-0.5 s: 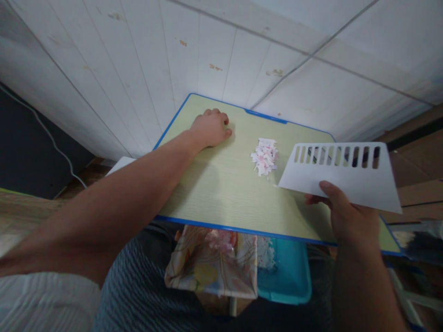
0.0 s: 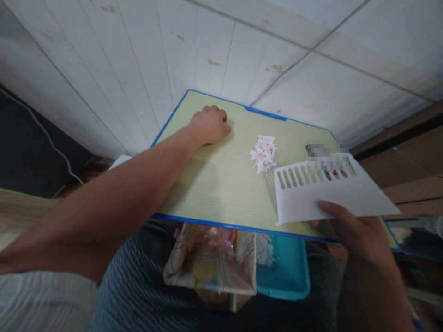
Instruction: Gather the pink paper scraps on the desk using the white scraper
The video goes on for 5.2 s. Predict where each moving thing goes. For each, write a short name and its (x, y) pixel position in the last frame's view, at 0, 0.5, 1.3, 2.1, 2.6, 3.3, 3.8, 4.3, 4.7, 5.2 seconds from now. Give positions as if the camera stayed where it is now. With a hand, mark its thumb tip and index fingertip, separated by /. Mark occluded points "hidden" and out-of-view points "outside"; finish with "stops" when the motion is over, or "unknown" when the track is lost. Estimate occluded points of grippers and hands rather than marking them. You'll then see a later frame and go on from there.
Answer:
white slotted plastic scraper: (336, 175) (332, 179) (335, 178) (324, 198) (304, 153) (315, 166) (304, 167) (317, 168) (311, 170) (300, 168)
left hand: (227, 129)/(227, 122) (227, 129)/(228, 122) (224, 127)/(224, 122) (219, 128)/(218, 125) (219, 128)/(219, 125) (219, 129)/(221, 126) (219, 130)/(221, 127) (219, 125)/(221, 125) stops

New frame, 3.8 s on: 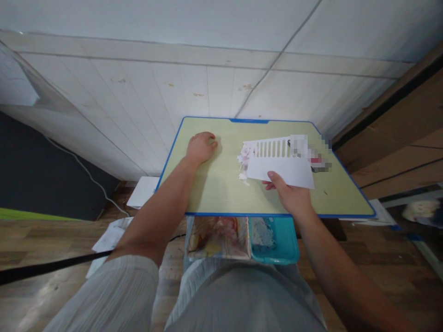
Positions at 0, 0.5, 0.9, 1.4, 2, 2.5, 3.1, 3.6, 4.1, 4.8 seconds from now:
white slotted plastic scraper: (280, 161) (289, 160) (284, 163) (274, 163) (275, 163) (281, 165) (298, 180) (301, 183) (311, 181) (311, 171)
right hand: (268, 170)/(270, 179) (271, 171)/(274, 183) (267, 174)/(270, 188) (261, 176)/(264, 194) (264, 175)/(268, 193) (265, 176)/(270, 194) (285, 191)/(293, 206) (288, 193)/(297, 204) (297, 190)/(306, 198) (298, 179)/(303, 186)

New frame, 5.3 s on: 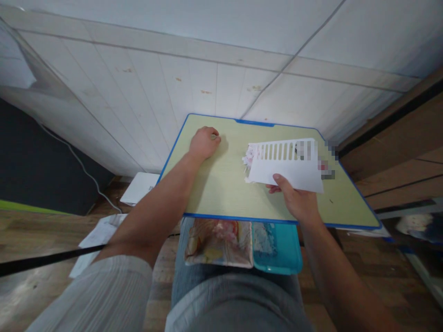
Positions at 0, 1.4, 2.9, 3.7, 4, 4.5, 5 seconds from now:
white slotted plastic scraper: (286, 164) (304, 180) hidden (319, 181) (309, 188) (306, 188) (310, 175)
right hand: (272, 172)/(273, 183) (291, 185)/(288, 203) unknown

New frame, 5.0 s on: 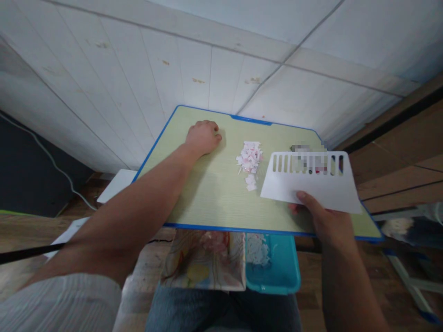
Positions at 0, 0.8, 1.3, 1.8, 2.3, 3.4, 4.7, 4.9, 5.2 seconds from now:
white slotted plastic scraper: (311, 180) (307, 185) (309, 194) (310, 177) (305, 181) (298, 169) (294, 173) (311, 164) (304, 148)
right hand: (292, 190)/(298, 205) (292, 194)/(302, 207) (299, 202)/(305, 197) (293, 186)/(296, 192) (291, 191)/(299, 202) (282, 180)/(284, 192) (281, 182)/(283, 198) (288, 176)/(291, 180) (287, 157)/(294, 156)

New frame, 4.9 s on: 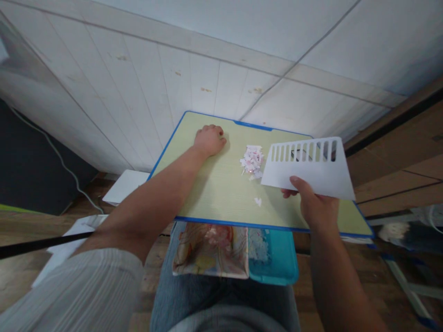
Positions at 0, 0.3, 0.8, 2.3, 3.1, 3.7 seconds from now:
white slotted plastic scraper: (307, 167) (302, 152) (269, 138) (247, 155) (258, 141) (302, 168)
pile of pink paper scraps: (252, 161) (252, 161) (250, 163) (244, 182) (253, 172) (253, 168)
left hand: (221, 140)/(223, 137) (221, 140)/(223, 137) (219, 138)/(223, 135) (202, 125)/(208, 117) stops
right hand: (287, 177)/(290, 181) (287, 160)/(293, 160) (268, 143)/(273, 138) (245, 163)/(249, 168) (251, 145)/(251, 145) (288, 170)/(291, 177)

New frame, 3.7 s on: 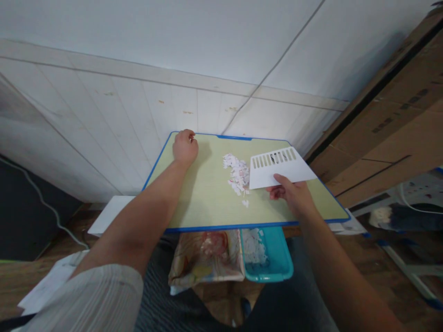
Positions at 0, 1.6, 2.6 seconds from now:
white slotted plastic scraper: (280, 168) (287, 179) (291, 190)
left hand: (191, 142)/(195, 137) (202, 150)/(205, 142) (206, 168)/(197, 158)
right hand: (268, 172)/(273, 178) (279, 187)/(282, 190) (279, 197)/(291, 208)

